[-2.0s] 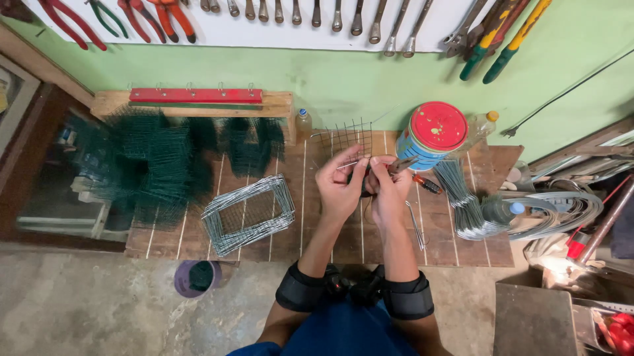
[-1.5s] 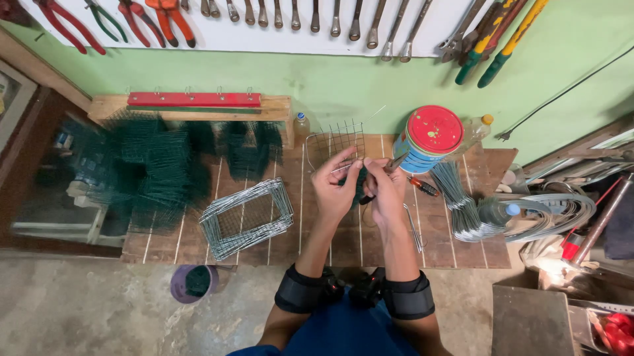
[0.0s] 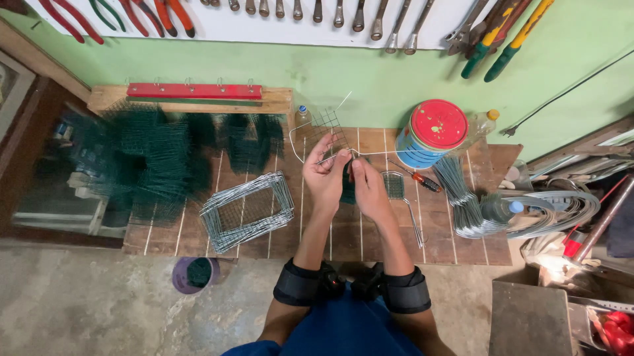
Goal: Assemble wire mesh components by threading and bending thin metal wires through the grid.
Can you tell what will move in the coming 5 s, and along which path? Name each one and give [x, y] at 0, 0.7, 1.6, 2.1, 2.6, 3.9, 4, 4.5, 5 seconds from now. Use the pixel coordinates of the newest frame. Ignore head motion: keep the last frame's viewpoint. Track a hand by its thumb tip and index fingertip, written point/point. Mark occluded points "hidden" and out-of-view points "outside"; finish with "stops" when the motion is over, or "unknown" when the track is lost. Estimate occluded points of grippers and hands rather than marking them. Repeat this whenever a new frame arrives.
wire mesh panel with bent wire frame: [323, 134] [326, 135] [331, 138] [338, 144] [335, 137] [337, 138] [334, 136] [339, 148] [337, 135]
red-handled pliers: [351, 169] [351, 168] [357, 173] [360, 188] [370, 168] [378, 164] [377, 165] [361, 181] [395, 153]
left hand: [345, 154]/[331, 134] [347, 153]/[333, 133] [352, 157]/[339, 136] [356, 159]/[353, 146] [356, 159]/[343, 136] [357, 162]/[347, 136] [356, 161]/[342, 136] [354, 163]/[345, 146] [355, 166]/[347, 136]
right hand: [357, 162]/[353, 175] [359, 162]/[352, 177] [365, 164]/[356, 182] [369, 165]/[361, 186] [366, 167]/[364, 159] [371, 166]/[375, 154] [368, 165]/[372, 155] [363, 170]/[359, 184] [372, 175]/[384, 154]

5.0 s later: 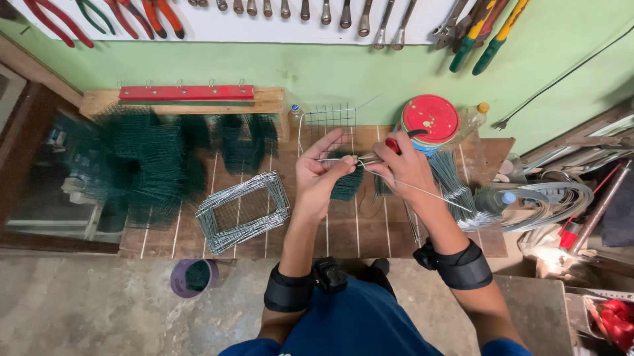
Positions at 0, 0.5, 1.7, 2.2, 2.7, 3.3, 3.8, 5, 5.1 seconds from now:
wire mesh panel with bent wire frame: [330, 131] [342, 137] [345, 135] [334, 131] [342, 124] [352, 125] [349, 127] stops
red-handled pliers: [388, 147] [392, 150] [388, 162] [373, 168] [396, 163] [398, 169] [394, 172] [359, 167] [359, 166]
left hand: [349, 161]/[340, 131] [355, 167]/[352, 137] [366, 166]/[357, 138] [355, 159]/[342, 134] [359, 161]/[344, 129] [353, 159]/[341, 130] [350, 154]/[338, 133] [352, 153]/[347, 134] [350, 154]/[344, 135]
right hand: [366, 170]/[377, 149] [374, 175]/[385, 157] [370, 166]/[385, 160] [359, 166]/[370, 152] [385, 150]/[378, 154] [387, 155]/[376, 156] [380, 159]/[372, 161] [363, 160]/[359, 169] [362, 161]/[357, 167]

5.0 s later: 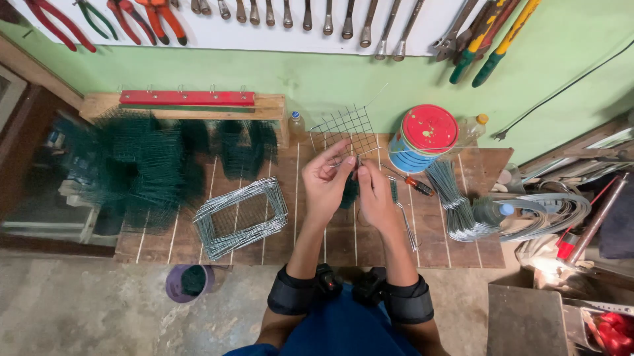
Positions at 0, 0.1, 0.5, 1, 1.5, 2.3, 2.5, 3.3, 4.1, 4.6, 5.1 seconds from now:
wire mesh panel with bent wire frame: [348, 133] [346, 133] [349, 137] [351, 138] [356, 156] [354, 143] [355, 152] [344, 140] [350, 142] [353, 141] [356, 159]
red-handled pliers: [359, 173] [358, 173] [359, 175] [359, 176] [359, 195] [360, 187] [361, 192] [366, 173] [375, 164] [371, 169] [356, 183]
left hand: [351, 160]/[347, 141] [350, 160]/[344, 142] [350, 162]/[344, 144] [352, 163]/[346, 146] [350, 166]/[357, 159] [353, 163]/[351, 150] [351, 164]/[355, 157] [347, 166]/[343, 146] [352, 173]/[352, 151] [353, 167]/[349, 151] [347, 167]/[353, 161]
right hand: [362, 167]/[359, 176] [362, 168]/[357, 174] [362, 168]/[354, 178] [363, 170]/[359, 185] [365, 169]/[358, 188] [365, 169]/[357, 190] [367, 168]/[360, 189] [359, 175]/[365, 166] [359, 173]/[366, 158] [360, 167]/[365, 164] [359, 171]/[354, 187]

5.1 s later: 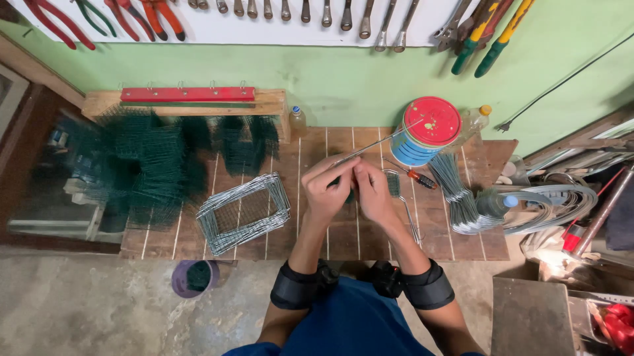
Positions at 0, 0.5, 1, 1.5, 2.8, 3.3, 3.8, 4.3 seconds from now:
wire mesh panel with bent wire frame: [357, 153] [358, 153] [349, 131] [352, 136] [369, 138] [382, 161] [396, 134] [401, 130]
red-handled pliers: [357, 178] [356, 180] [373, 165] [375, 165] [403, 154] [420, 154] [431, 164] [437, 156]
left hand: [347, 162]/[354, 155] [348, 162]/[355, 157] [352, 164]/[348, 140] [353, 168]/[352, 146] [370, 168]/[364, 146] [368, 155]/[355, 153] [386, 157]/[384, 151] [398, 165]/[391, 147]
right hand: [360, 166]/[355, 182] [360, 167]/[355, 186] [361, 171]/[370, 163] [361, 174]/[371, 162] [388, 152]/[388, 152] [402, 155]/[411, 158] [415, 162]/[411, 160] [421, 153]/[419, 157]

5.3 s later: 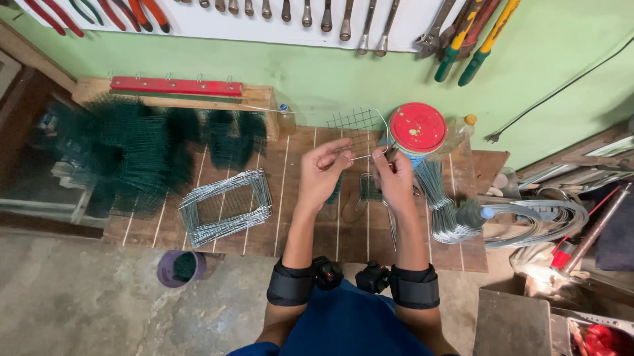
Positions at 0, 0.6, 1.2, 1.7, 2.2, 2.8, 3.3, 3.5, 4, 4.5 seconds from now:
wire mesh panel with bent wire frame: [358, 133] [354, 128] [355, 130] [358, 136] [354, 136] [362, 134] [357, 135] [359, 136] [358, 135] [357, 150]
red-handled pliers: [390, 158] [366, 167] [365, 170] [364, 174] [358, 175] [382, 161] [375, 163] [371, 161] [370, 165] [364, 176]
left hand: [348, 155]/[349, 140] [352, 157]/[349, 139] [356, 159]/[354, 141] [359, 160]/[358, 149] [350, 159]/[348, 147] [361, 168]/[358, 147] [351, 165]/[349, 146] [354, 166]/[353, 148] [355, 167]/[352, 147] [356, 166]/[358, 158]
right hand: [377, 152]/[375, 160] [365, 165]/[365, 178] [367, 165]/[366, 181] [368, 165]/[364, 185] [359, 166]/[357, 178] [369, 167]/[376, 151] [367, 166]/[370, 158] [362, 168]/[366, 159] [361, 167]/[368, 165] [365, 166]/[364, 179]

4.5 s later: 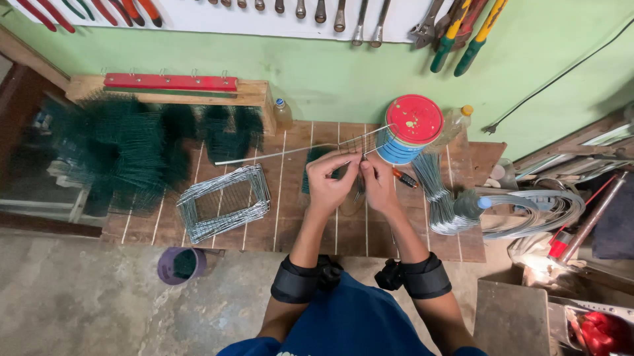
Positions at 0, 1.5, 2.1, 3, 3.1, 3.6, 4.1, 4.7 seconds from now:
wire mesh panel with bent wire frame: [357, 144] [365, 130] [363, 142] [352, 140] [350, 139] [336, 132] stops
red-handled pliers: [364, 171] [378, 166] [404, 160] [390, 160] [384, 159] [373, 154] [368, 160] [368, 158]
left hand: [356, 160]/[357, 152] [360, 165]/[361, 146] [365, 169]/[367, 148] [339, 172]/[342, 148] [334, 168]/[336, 147] [318, 158]/[323, 140] [316, 158]/[319, 143] [322, 167]/[321, 142]
right hand: [364, 161]/[364, 173] [369, 167]/[374, 165] [397, 159]/[390, 158] [375, 152]/[375, 161] [369, 151]/[371, 158] [356, 145]/[359, 155] [352, 149]/[354, 157] [353, 149]/[354, 157]

